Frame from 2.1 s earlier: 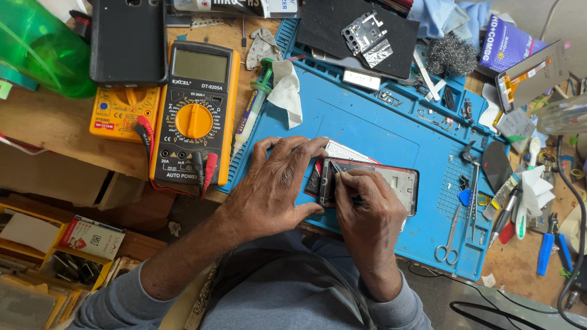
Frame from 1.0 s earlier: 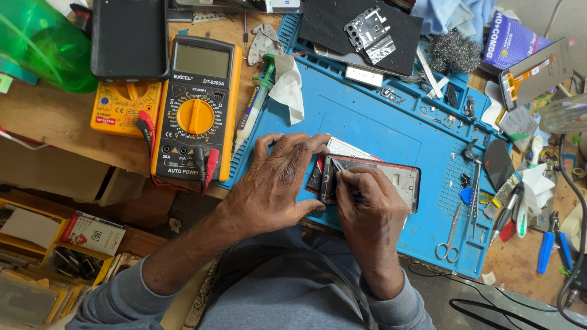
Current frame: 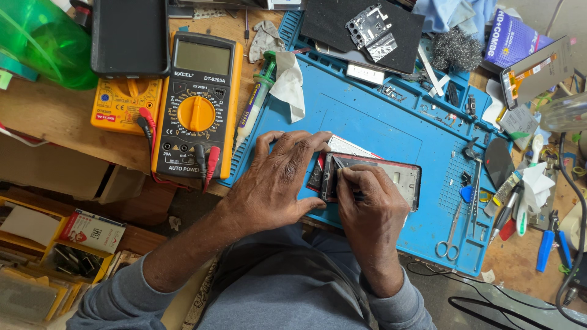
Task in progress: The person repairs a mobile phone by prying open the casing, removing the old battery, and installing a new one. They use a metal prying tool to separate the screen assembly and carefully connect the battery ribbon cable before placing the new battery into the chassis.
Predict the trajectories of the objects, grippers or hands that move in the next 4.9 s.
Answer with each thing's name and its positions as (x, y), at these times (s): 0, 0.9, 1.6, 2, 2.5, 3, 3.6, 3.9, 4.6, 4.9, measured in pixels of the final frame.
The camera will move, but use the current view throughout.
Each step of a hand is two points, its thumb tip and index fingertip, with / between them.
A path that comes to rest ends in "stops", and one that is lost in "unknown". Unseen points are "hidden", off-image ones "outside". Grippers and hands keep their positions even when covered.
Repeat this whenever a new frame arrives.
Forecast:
red-edged phone chassis: (374, 175) (376, 173) (388, 174) stops
small metal prying blade: (338, 163) (344, 171) (348, 173) (348, 172) stops
left hand: (323, 213)/(326, 135) (328, 215)/(330, 139) (338, 218)/(338, 147) stops
right hand: (341, 173)/(347, 173) (347, 184)/(352, 178) (349, 186)/(355, 183) (348, 186)/(354, 182) (348, 186)/(355, 182) (348, 185)/(354, 181) (348, 182)/(356, 181) stops

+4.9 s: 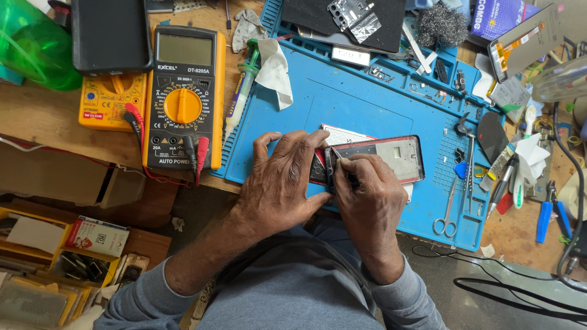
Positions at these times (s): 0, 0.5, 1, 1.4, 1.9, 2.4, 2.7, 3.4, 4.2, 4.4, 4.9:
small metal prying blade: (337, 153) (334, 151) hidden hidden hidden hidden hidden hidden hidden (439, 176) (439, 176)
long metal tweezers: (470, 172) (470, 172) (470, 172) (470, 172) (470, 172) (470, 172) (470, 172) (493, 180) (527, 190) (408, 189) (363, 194)
left hand: (329, 203)/(325, 134) (328, 203)/(325, 135) (328, 204)/(325, 136) (330, 204)/(325, 134) (332, 206)/(324, 134) (332, 204)/(327, 134) (335, 205)/(326, 136) (340, 207)/(330, 135) (339, 204)/(326, 133) stops
right hand: (337, 165)/(346, 166) (338, 162)/(341, 153) (334, 156)/(339, 154) (336, 155)/(341, 156) (349, 164)/(346, 151) (335, 157)/(339, 154) (336, 156)/(342, 158) (449, 174)/(457, 166) (516, 180)/(527, 178) (388, 185)/(406, 178) (347, 182)/(356, 180)

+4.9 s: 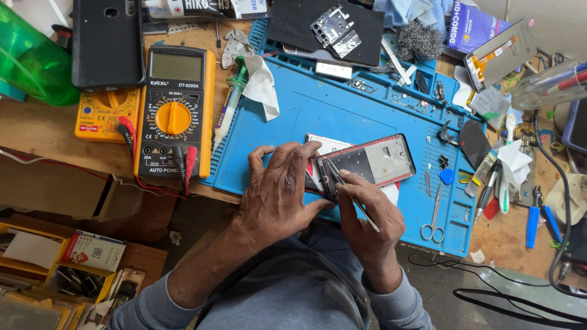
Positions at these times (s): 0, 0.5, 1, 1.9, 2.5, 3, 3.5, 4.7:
long metal tweezers: (355, 199) (353, 194) (359, 186) (368, 184) (419, 191) (486, 206) (585, 255) (463, 255)
long thin red adhesive strip: hidden hidden hidden hidden (365, 154) (418, 153) (504, 175) hidden
left hand: (329, 210)/(317, 145) (329, 211)/(318, 146) (330, 212)/(318, 146) (331, 210)/(318, 144) (331, 208)/(319, 143) (330, 208)/(318, 143) (328, 209)/(316, 147) (211, 201)/(188, 158)
right hand: (339, 188)/(347, 185) (338, 184)/(346, 180) (342, 177)/(355, 175) (348, 174)/(359, 173) (397, 175)/(407, 179) (463, 183)/(472, 191) (565, 222)/(574, 234) (431, 240)/(444, 238)

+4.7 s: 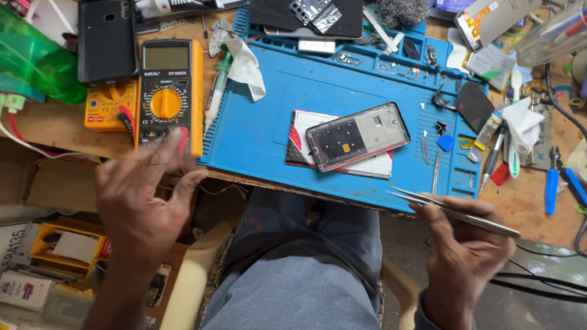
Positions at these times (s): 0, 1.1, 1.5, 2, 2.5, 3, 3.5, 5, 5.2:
red-edged phone chassis: (358, 137) (346, 136) stops
long metal tweezers: (456, 214) (374, 187) (361, 183) (360, 183) (360, 184) (364, 184) (361, 183) (361, 180) (360, 175)
left hand: (205, 176)/(178, 135) (312, 178)/(293, 106) (314, 179)/(295, 107) (315, 180)/(295, 108) stops
right hand: (428, 205)/(441, 202) (351, 180)/(355, 168) (341, 181)/(340, 167) (340, 180)/(339, 167) (339, 180)/(337, 168) (344, 181)/(344, 170) (340, 180)/(339, 169) (339, 175)/(339, 165) (341, 170)/(340, 160)

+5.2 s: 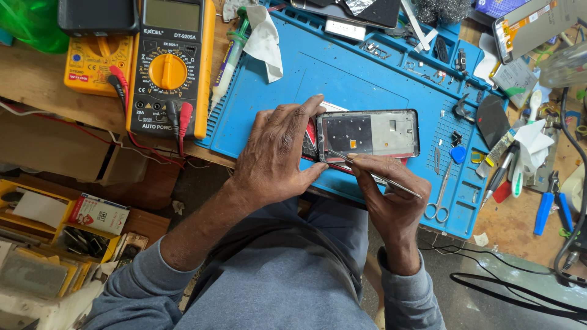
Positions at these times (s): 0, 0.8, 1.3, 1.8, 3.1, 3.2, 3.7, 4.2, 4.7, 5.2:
red-edged phone chassis: (368, 136) (371, 137) (371, 137) (371, 137) (367, 112) (366, 111) (367, 111) (367, 110) (366, 110) (363, 107)
long metal tweezers: (377, 177) (416, 173) (426, 232) (427, 216) (377, 205) stops
curled red adhesive strip: (336, 159) (354, 124) (297, 123) (239, 122) stops
left hand: (325, 172)/(317, 97) (327, 178)/(317, 88) (217, 156)/(257, 118) (325, 175)/(332, 90) (341, 168)/(331, 93) (341, 168)/(331, 93) (342, 168)/(332, 94) stops
right hand: (356, 168)/(358, 158) (393, 161)/(401, 153) (393, 220)/(403, 214) (401, 201)/(413, 192) (356, 183)/(363, 180) (354, 184)/(362, 179) (357, 182)/(364, 181) (357, 181)/(364, 179) (355, 181)/(362, 178) (358, 181)/(367, 178)

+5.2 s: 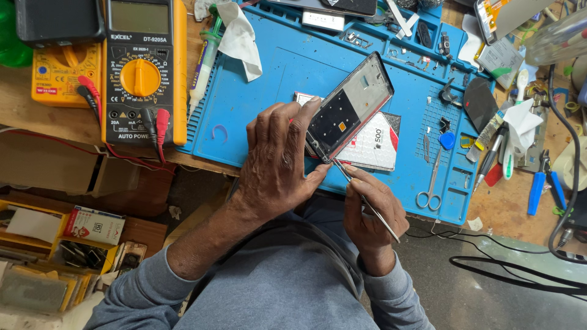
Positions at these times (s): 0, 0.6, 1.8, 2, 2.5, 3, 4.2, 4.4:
red-edged phone chassis: (347, 107) (344, 103) (345, 103) (345, 104) (351, 108) (362, 109) (421, 133) (421, 133)
long metal tweezers: (368, 203) (363, 201) (364, 201) (365, 200) (395, 194) (456, 189) (575, 230) (556, 169)
left hand: (329, 171)/(313, 101) (330, 171)/(316, 105) (330, 170)/(318, 106) (329, 170)/(318, 107) (328, 166)/(320, 104) (331, 168)/(320, 105) (357, 175)/(368, 157) (367, 181)/(381, 175)
right hand: (347, 183)/(356, 180) (342, 182)/(351, 180) (345, 179)/(352, 177) (345, 178)/(352, 176) (375, 168)/(384, 166) (435, 160)/(452, 157) (551, 203)/(565, 200) (526, 175)/(551, 154)

